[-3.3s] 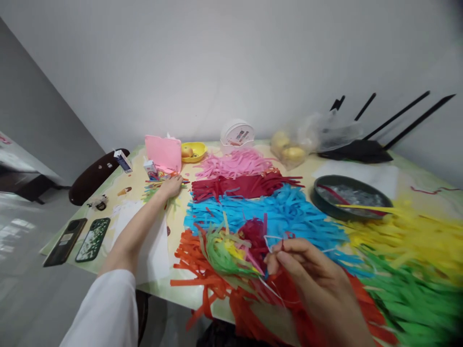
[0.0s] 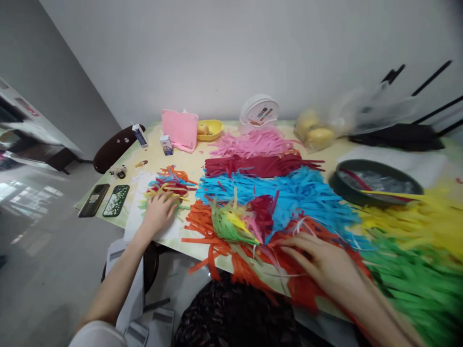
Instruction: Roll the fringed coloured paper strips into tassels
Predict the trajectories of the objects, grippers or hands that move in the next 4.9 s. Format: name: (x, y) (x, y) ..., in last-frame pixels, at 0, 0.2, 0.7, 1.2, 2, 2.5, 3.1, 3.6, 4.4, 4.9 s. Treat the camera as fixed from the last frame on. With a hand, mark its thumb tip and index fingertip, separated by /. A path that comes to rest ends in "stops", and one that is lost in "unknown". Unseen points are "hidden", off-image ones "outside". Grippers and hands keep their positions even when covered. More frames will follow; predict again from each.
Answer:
pink fringed paper strip: hidden hidden hidden (254, 140) (253, 142) (258, 135) (246, 123) (257, 115) (234, 127) (259, 221)
thin white ribbon with needle: (291, 246) (287, 276) stops
left hand: (176, 204)/(178, 198) (186, 202)/(188, 198) (253, 148)/(252, 150) (246, 150)/(244, 148) (243, 147)/(244, 146) (256, 139)/(257, 139) (232, 104)/(235, 103) (268, 70)/(274, 75) (206, 130)/(210, 131) (231, 208)/(238, 204)
right hand: (282, 248)/(275, 250) (278, 249)/(272, 252) (295, 168)/(291, 172) (264, 146)/(263, 149) (262, 144)/(262, 148) (260, 142)/(260, 142) (252, 147)/(253, 145) (249, 154)/(251, 149) (249, 150)/(266, 104) (286, 212)/(274, 208)

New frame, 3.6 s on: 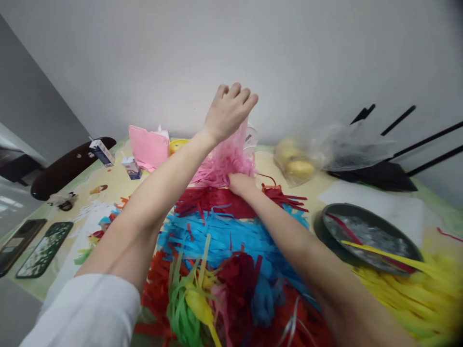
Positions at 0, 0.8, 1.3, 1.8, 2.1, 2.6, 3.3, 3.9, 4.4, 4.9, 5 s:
pink fringed paper strip: (231, 149) (162, 224) outside outside outside outside outside outside outside outside outside
left hand: (242, 102)/(249, 107) (118, 215)/(117, 225) outside outside outside outside outside outside outside outside outside
right hand: (227, 186)/(229, 180) (194, 268)/(214, 207) unknown

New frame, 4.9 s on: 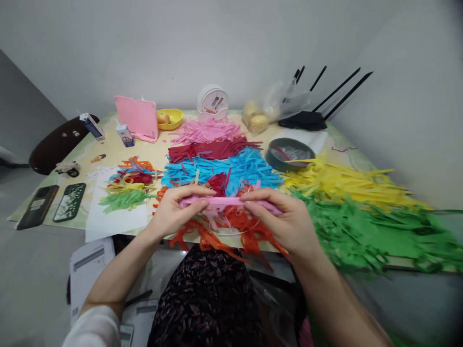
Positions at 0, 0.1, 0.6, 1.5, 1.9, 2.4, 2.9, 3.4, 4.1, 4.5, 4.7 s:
pink fringed paper strip: (226, 202) (225, 201) (226, 201) (212, 205) (216, 183) (187, 159) (195, 164) (206, 184) (205, 203) (203, 208) (202, 209)
left hand: (209, 202)/(215, 198) (208, 201)/(214, 198) (207, 203)/(215, 202) (203, 203)/(210, 200) (212, 173)/(219, 168) (181, 142)/(178, 141) (196, 149)/(196, 149) (205, 174)/(206, 175) (200, 192)/(203, 193) stops
right hand: (244, 203)/(238, 200) (242, 202)/(236, 197) (243, 204)/(237, 204) (211, 211)/(207, 214) (213, 175)/(210, 170) (274, 137)/(275, 137) (278, 132)/(277, 137) (211, 171)/(211, 170) (205, 186)/(202, 186) (207, 192)/(203, 190) (204, 195)/(202, 193)

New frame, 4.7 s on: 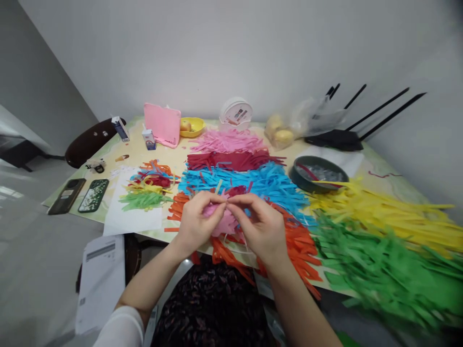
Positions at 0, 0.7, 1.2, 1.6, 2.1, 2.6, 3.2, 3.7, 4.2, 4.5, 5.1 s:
pink fringed paper strip: (225, 220) (228, 221) (224, 219) (227, 220) (226, 221) (225, 223) (228, 220) (226, 222) (156, 218) (121, 187) (135, 183)
left hand: (225, 205)/(227, 206) (228, 210)/(229, 210) (229, 209)/(229, 209) (228, 208)/(228, 209) (223, 210)/(227, 210) (226, 212)/(228, 212) (228, 212)/(229, 211) (222, 213)/(222, 209) (137, 196)/(144, 190) (151, 192)/(158, 183) (163, 195)/(170, 178)
right hand: (229, 205)/(227, 203) (231, 206)/(227, 208) (234, 205)/(231, 208) (232, 206)/(228, 206) (228, 205)/(226, 212) (231, 208)/(227, 211) (231, 212)/(225, 209) (230, 206)/(229, 208) (198, 209)/(195, 205) (193, 183)/(192, 186) (169, 182)/(169, 177)

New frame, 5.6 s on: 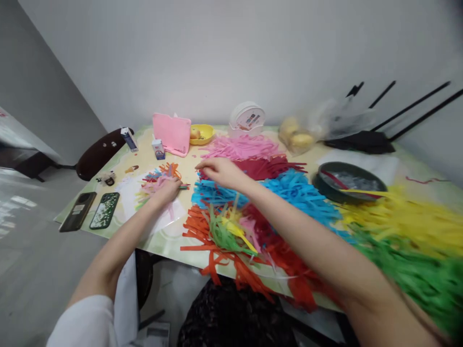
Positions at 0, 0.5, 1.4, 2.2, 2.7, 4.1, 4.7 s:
bunch of multicoloured paper tassels: (159, 183) (175, 152) (273, 216) (258, 213) (260, 213) (253, 213) (262, 219)
pink fringed paper strip: (152, 188) (170, 176) (236, 230) (229, 230) (231, 232) (234, 228) (240, 234)
thin white ribbon with needle: (282, 276) (312, 242) (343, 256) (289, 258) (292, 260) (340, 195) (281, 211)
left hand: (180, 188)/(182, 189) (170, 139)/(166, 138) (268, 185)/(260, 180) (258, 194)/(255, 192) (261, 195)/(257, 193) (260, 193)/(247, 190) (269, 201)/(256, 194)
right hand: (206, 170)/(197, 170) (315, 215)/(312, 217) (346, 213)/(346, 216) (278, 203)/(273, 204) (280, 205)/(276, 208) (385, 179)/(392, 185) (273, 187)/(270, 188)

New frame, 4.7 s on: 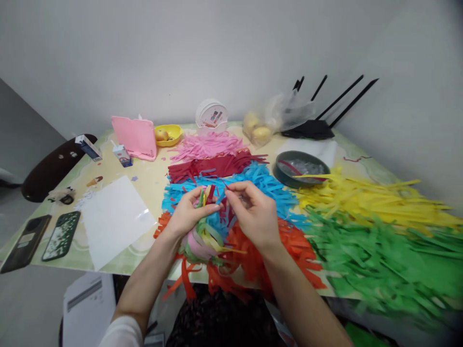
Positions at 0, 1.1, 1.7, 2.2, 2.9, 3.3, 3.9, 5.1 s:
pink fringed paper strip: (199, 246) (191, 245) (192, 244) (197, 248) (190, 244) (189, 240) (198, 247) (195, 235)
thin white ribbon with needle: (233, 217) (226, 203) (228, 203) (231, 206) (222, 182) (220, 182) (224, 198) hidden
left hand: (223, 206)/(213, 199) (214, 198)/(211, 190) (217, 203)/(215, 198) (225, 210)/(215, 207) (206, 192)/(200, 187) (208, 194)/(205, 191) (219, 204)/(216, 203) (212, 206)/(210, 202)
right hand: (225, 192)/(224, 193) (228, 199)/(227, 204) (223, 202)/(223, 196) (230, 194)/(236, 195) (226, 197)/(224, 200) (222, 195)/(219, 200) (218, 196)/(220, 194) (210, 194)/(211, 195)

